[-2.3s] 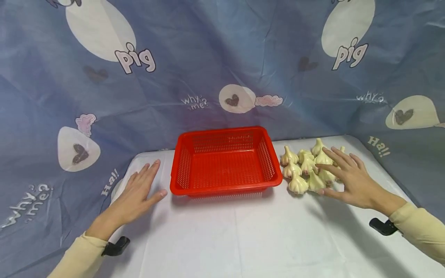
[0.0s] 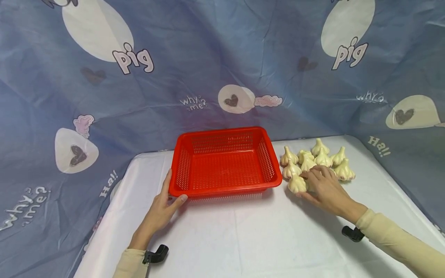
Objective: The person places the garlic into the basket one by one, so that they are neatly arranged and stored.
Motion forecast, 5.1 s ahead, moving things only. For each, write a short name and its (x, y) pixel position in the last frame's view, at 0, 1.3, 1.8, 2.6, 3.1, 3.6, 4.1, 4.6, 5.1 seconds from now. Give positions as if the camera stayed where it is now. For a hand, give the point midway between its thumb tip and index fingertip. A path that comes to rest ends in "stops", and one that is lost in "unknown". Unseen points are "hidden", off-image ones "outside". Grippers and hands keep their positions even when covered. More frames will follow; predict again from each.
white garlic bulb: (297, 185) (295, 163) (286, 138) (251, 129) (235, 131) (217, 138) (205, 144) (199, 150) (199, 153)
right hand: (295, 186) (295, 164) (286, 141) (250, 129) (234, 131) (216, 138) (203, 144) (197, 149) (197, 154)

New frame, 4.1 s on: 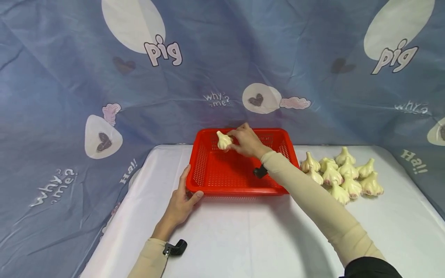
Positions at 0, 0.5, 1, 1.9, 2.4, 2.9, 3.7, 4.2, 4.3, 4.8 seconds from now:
white garlic bulb: (225, 142) (217, 147) (217, 150) stops
right hand: (222, 142) (215, 146) (215, 151) (214, 152) (214, 150) (228, 141) (279, 150) (320, 166) (324, 170) (334, 189)

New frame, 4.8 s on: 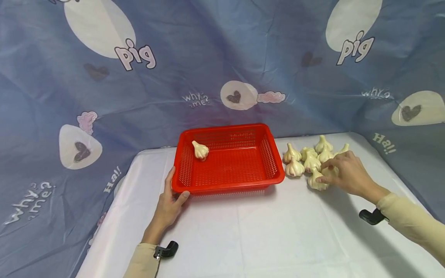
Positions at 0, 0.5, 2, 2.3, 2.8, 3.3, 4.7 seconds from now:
white garlic bulb: (318, 181) (316, 180) (315, 181) (312, 175) (308, 158) (294, 146) (244, 129)
right hand: (314, 176) (314, 182) (312, 183) (309, 177) (305, 159) (291, 148) (242, 132)

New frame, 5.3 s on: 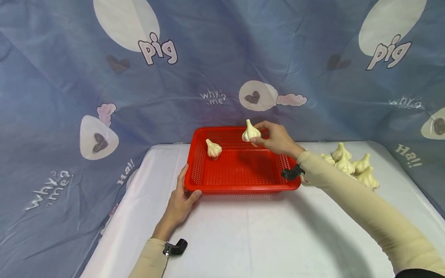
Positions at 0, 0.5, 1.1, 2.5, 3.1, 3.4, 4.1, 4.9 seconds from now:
white garlic bulb: (251, 133) (239, 134) (234, 139) (232, 148) stops
right hand: (248, 135) (235, 135) (230, 140) (229, 150) (229, 151) (228, 151) (234, 142) (290, 142)

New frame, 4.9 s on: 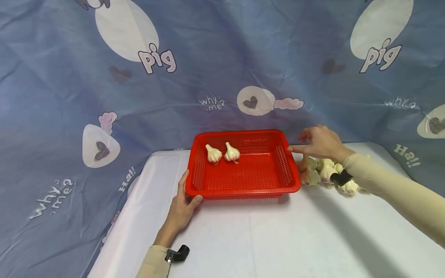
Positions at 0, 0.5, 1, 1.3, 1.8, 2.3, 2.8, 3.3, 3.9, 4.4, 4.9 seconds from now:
white garlic bulb: (349, 185) (349, 185) (349, 185) (349, 185) (346, 184) (345, 184) (345, 185) (346, 183) (347, 179) (344, 170) (332, 156)
right hand: (289, 145) (335, 168) (344, 185) (345, 186) (343, 185) (343, 185) (343, 186) (344, 186) (346, 182) (343, 174) (330, 158)

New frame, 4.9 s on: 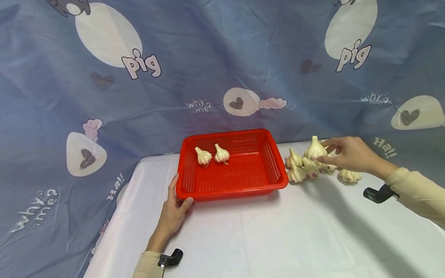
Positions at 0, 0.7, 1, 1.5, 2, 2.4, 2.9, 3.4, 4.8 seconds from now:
white garlic bulb: (316, 151) (290, 143) (278, 140) (259, 141) (247, 143) (241, 144) (238, 148) (238, 150) (237, 153)
right hand: (314, 153) (289, 146) (277, 144) (259, 146) (246, 147) (240, 148) (236, 151) (236, 153) (235, 156)

